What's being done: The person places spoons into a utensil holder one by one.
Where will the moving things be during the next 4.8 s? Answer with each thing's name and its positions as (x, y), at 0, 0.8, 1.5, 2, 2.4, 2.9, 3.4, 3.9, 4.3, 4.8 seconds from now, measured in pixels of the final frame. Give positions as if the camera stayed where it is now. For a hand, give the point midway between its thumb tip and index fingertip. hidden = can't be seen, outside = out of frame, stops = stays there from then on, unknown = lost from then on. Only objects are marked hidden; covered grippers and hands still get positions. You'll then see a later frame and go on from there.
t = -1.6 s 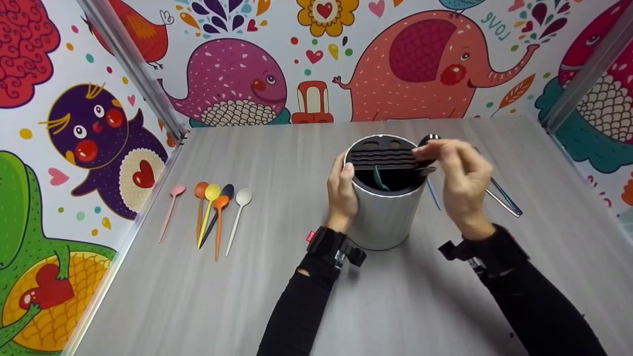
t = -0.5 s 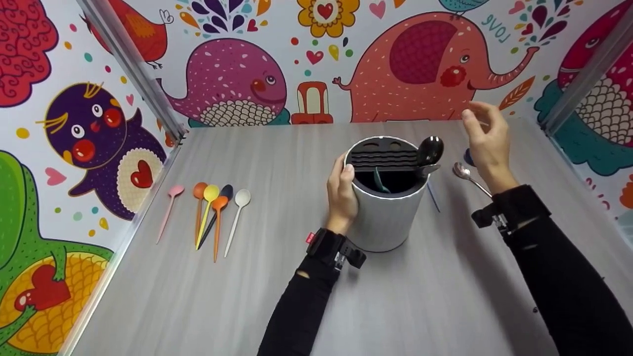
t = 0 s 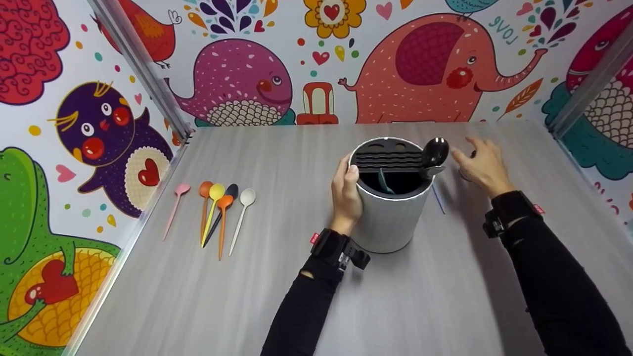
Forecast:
silver metal spoon: hidden hidden (455, 183) (459, 180) (461, 181) (471, 211) (466, 202) (466, 197) (466, 184) (468, 163)
right hand: (460, 148) (453, 179) (450, 191) (448, 188) (444, 190) (451, 182) (463, 171) (471, 165) (488, 152) (508, 129)

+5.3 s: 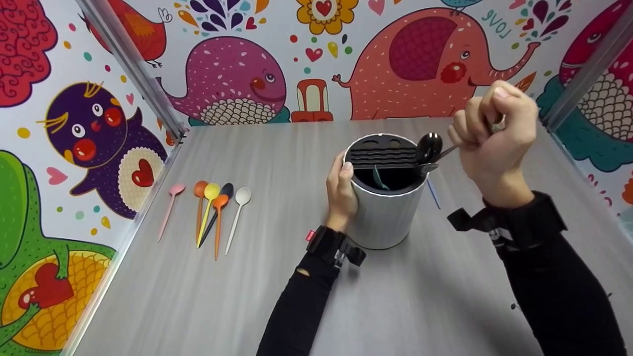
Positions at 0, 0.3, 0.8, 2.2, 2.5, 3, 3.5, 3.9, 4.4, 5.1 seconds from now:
silver metal spoon: (455, 147) (455, 149) (442, 157) (390, 178) stops
right hand: (499, 115) (499, 117) (473, 129) (409, 159) (408, 160) (407, 164) (438, 154) (462, 151) (471, 130) (472, 136)

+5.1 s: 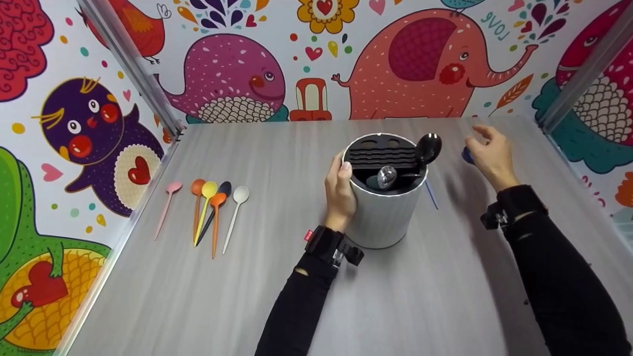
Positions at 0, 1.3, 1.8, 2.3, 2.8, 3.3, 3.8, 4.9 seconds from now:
shiny dark blue metal spoon: (468, 156) (465, 163) (451, 166) (440, 167) (441, 170) (458, 197) (463, 191) (485, 145)
right hand: (471, 136) (468, 173) (450, 175) (429, 173) (424, 177) (441, 173) (458, 162) (513, 97)

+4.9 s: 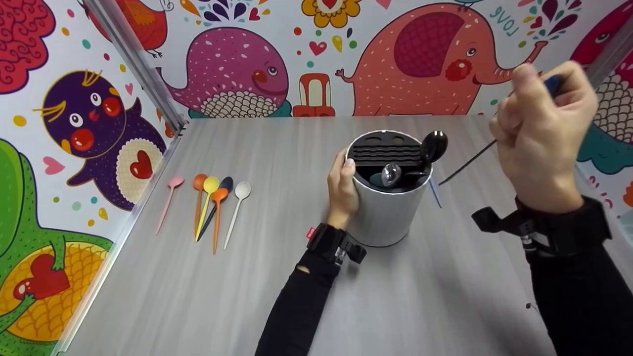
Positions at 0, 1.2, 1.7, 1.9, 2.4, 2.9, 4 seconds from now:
shiny dark blue metal spoon: (494, 143) (445, 148) (430, 160) (428, 163) (422, 169) (420, 170) (427, 164)
right hand: (523, 94) (457, 132) (437, 147) (432, 150) (425, 158) (422, 160) (451, 158)

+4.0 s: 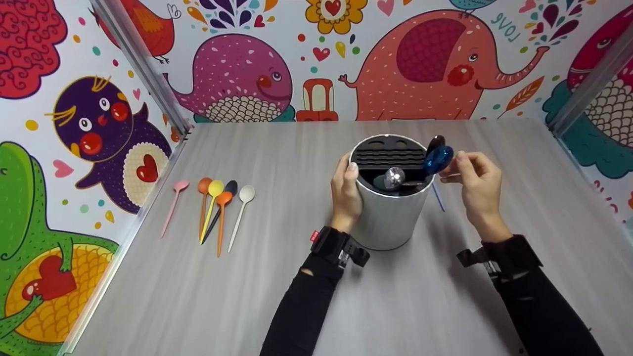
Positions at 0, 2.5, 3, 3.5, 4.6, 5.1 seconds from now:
light blue plastic spoon: (436, 191) hidden hidden hidden (455, 190) (471, 177)

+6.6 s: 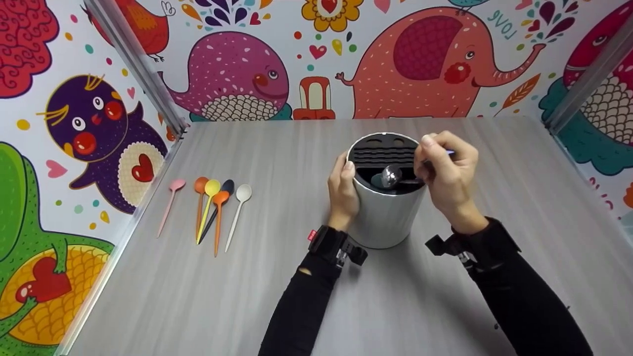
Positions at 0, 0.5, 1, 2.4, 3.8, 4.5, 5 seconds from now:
light blue plastic spoon: (443, 155) (435, 164) hidden (410, 172) stops
left hand: (352, 162) (353, 162) (352, 162) (353, 162) (352, 162) (345, 163) (300, 170)
right hand: (425, 154) (413, 165) (407, 173) (440, 171) (416, 150) stops

